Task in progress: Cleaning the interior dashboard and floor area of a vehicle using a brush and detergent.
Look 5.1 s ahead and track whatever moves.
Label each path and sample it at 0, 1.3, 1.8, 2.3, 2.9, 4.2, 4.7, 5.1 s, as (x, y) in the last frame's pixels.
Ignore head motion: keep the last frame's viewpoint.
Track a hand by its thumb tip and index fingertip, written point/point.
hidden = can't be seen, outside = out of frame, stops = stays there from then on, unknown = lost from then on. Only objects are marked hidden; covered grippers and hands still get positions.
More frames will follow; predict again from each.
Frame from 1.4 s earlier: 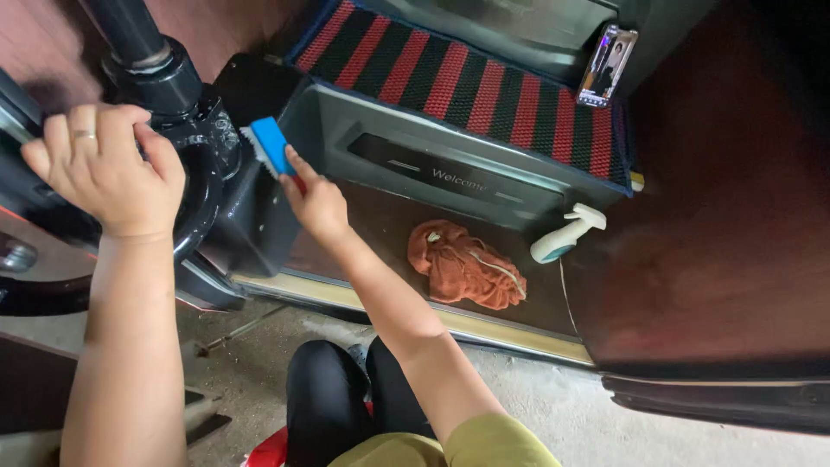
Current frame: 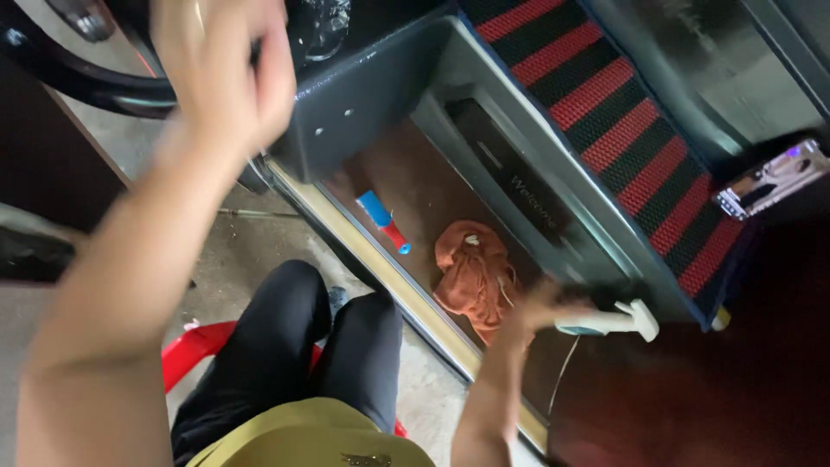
white spray bottle with teal label: (590, 322) (358, 219) (328, 226) (332, 274) (359, 263) (334, 223) (335, 237) (319, 216)
white trigger spray head with tube: (639, 319) (392, 186) (371, 201) (382, 214) (401, 224) (383, 184) (423, 218) (419, 206)
left hand: (274, 85)/(281, 75) (333, 250)/(308, 196) (319, 235)/(282, 192) (283, 284)/(330, 239) (325, 279)/(316, 220) (323, 246)/(340, 188) (322, 253)/(341, 199) (308, 238)/(316, 181)
right hand: (553, 275)/(580, 297) (337, 220)/(395, 187) (308, 185)/(321, 187) (297, 214)/(296, 202) (324, 214)/(358, 189) (362, 201)/(409, 163) (406, 209)/(432, 183) (403, 199)/(423, 190)

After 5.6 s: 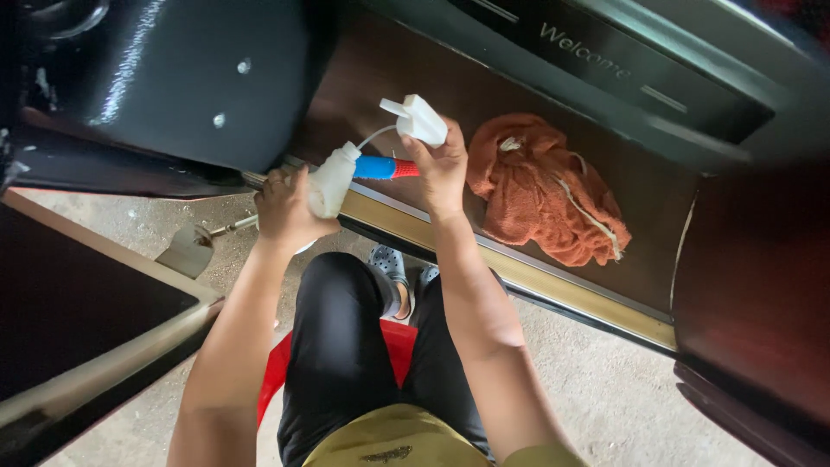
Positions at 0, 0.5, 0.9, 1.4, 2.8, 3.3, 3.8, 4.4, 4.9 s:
white spray bottle with teal label: (328, 185) (325, 186) (326, 184) (331, 182) (411, 244) (403, 273) (416, 265) (423, 255) (440, 316)
white trigger spray head with tube: (418, 119) (406, 120) (403, 123) (410, 125) (470, 178) (453, 189) (480, 197) (497, 204) (588, 243)
left hand: (333, 228)/(302, 164) (334, 224)/(299, 164) (339, 224)/(300, 165) (346, 222)/(307, 160) (407, 288)/(398, 202) (404, 313)/(407, 225) (424, 300)/(401, 227) (436, 267)/(411, 224) (405, 280)/(439, 250)
right hand: (405, 140)/(424, 117) (394, 142)/(412, 117) (392, 142)/(410, 117) (397, 145)/(416, 119) (427, 209)/(455, 160) (427, 232)/(424, 195) (427, 239)/(438, 212) (460, 249)/(448, 219) (522, 355)/(504, 317)

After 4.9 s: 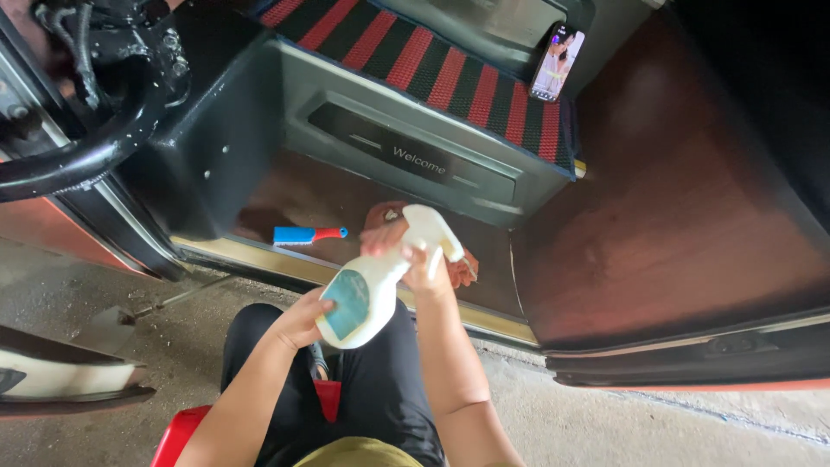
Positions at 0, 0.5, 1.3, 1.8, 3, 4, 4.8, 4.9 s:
white spray bottle with teal label: (362, 298) (362, 282) (352, 277) (363, 271) (421, 288) (517, 276) (512, 272) (512, 272)
white trigger spray head with tube: (432, 230) (422, 236) (405, 225) (430, 215) (441, 242) (555, 251) (545, 245) (545, 245)
left hand: (334, 301)/(356, 288) (326, 274)/(367, 278) (330, 286)/(346, 267) (350, 293)/(348, 271) (445, 258)/(424, 225) (572, 367)/(566, 330) (467, 273)/(463, 265) (402, 232)/(403, 229)
right hand: (402, 251)/(392, 246) (409, 256)/(396, 245) (412, 242)/(386, 230) (418, 223)/(394, 220) (420, 254)/(421, 246) (532, 249)/(553, 256) (463, 237)/(488, 239) (447, 228)/(460, 221)

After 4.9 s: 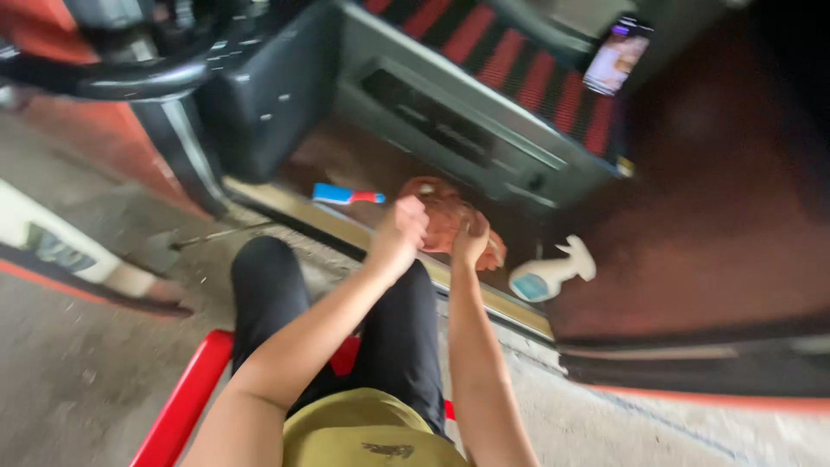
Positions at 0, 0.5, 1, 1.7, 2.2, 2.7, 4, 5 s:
blue and red scrub brush: (345, 196) (345, 196) (371, 205) (382, 177) (327, 208) (352, 151) (322, 176) (315, 126)
left hand: (418, 222)/(421, 219) (277, 190)/(275, 183) (303, 186)/(304, 181) (316, 204)/(310, 197) (317, 209)/(312, 203) (326, 217)/(322, 210) (316, 203)/(315, 205) (280, 220)/(291, 218)
right hand: (468, 222)/(482, 216) (355, 233)/(349, 202) (379, 235)/(378, 215) (386, 211)/(390, 199) (339, 245)/(336, 227) (358, 176)/(359, 160) (330, 213)/(328, 199) (313, 149)/(325, 141)

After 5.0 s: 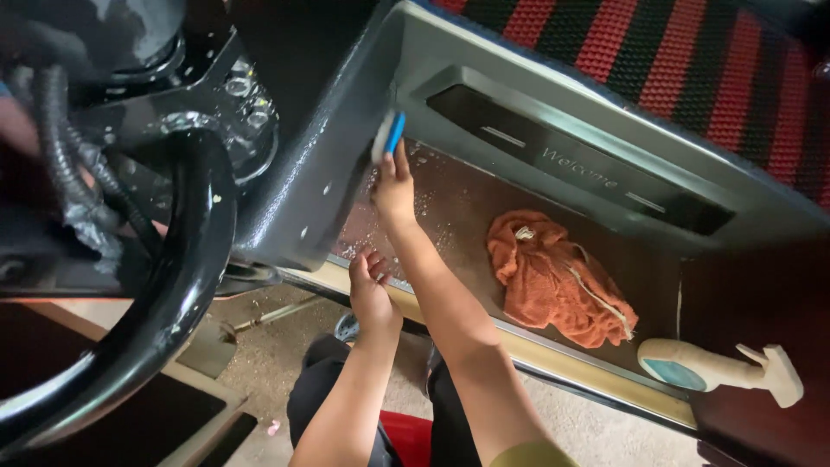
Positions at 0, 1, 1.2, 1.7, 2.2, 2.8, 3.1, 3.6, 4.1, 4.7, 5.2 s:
blue and red scrub brush: (390, 139) (376, 228) (402, 231) (365, 246) (305, 236) (304, 239) (377, 256) (368, 266) (384, 271) (403, 255) (419, 260)
left hand: (356, 259)/(368, 250) (385, 240)/(376, 227) (405, 250)/(397, 246) (366, 261)/(351, 253) (317, 247)/(304, 247) (312, 247)/(303, 266) (365, 278)/(354, 265) (353, 281)/(338, 284) (367, 301)/(362, 284) (408, 281)/(386, 252) (424, 311)/(422, 269)
right hand: (386, 157)/(399, 139) (385, 257)/(387, 243) (395, 252)/(409, 227) (368, 276)/(371, 245) (378, 267)/(377, 244) (389, 255)/(401, 241) (406, 261)/(417, 247) (415, 257)/(416, 238) (418, 265)/(416, 250) (410, 275)/(411, 266) (414, 283)/(426, 253)

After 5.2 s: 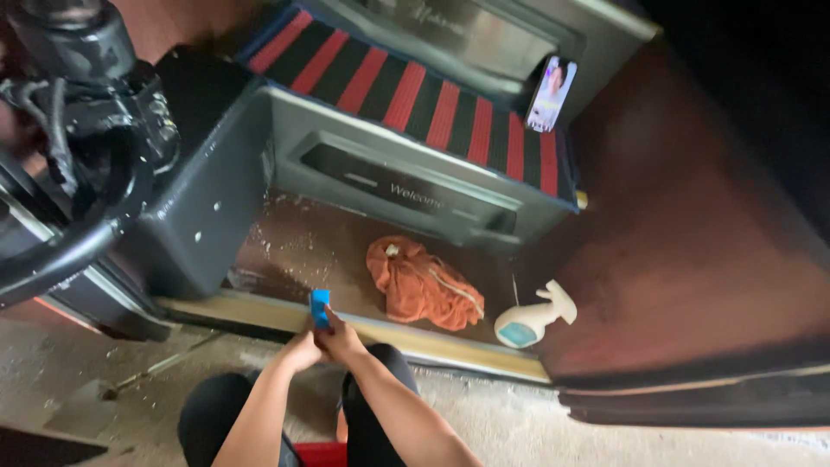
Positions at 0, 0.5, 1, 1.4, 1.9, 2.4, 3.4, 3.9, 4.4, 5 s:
blue and red scrub brush: (320, 310) (323, 294) (324, 300) (364, 260) (319, 247) (350, 252) (256, 307) (339, 324) (345, 324) (322, 323)
left hand: (329, 355)/(324, 320) (344, 348)/(336, 324) (347, 347)/(316, 304) (350, 360)/(330, 312) (355, 357)/(327, 316) (358, 347)/(320, 311) (313, 344)/(309, 350) (294, 330)/(287, 324) (306, 332)/(295, 324) (308, 331)/(299, 321)
right hand: (317, 331)/(326, 305) (332, 319)/(335, 301) (342, 314)/(347, 302) (365, 272)/(366, 248) (324, 263)/(328, 238) (349, 266)/(354, 243) (264, 319)/(251, 298) (346, 339)/(339, 314) (358, 336)/(352, 313) (338, 337)/(331, 312)

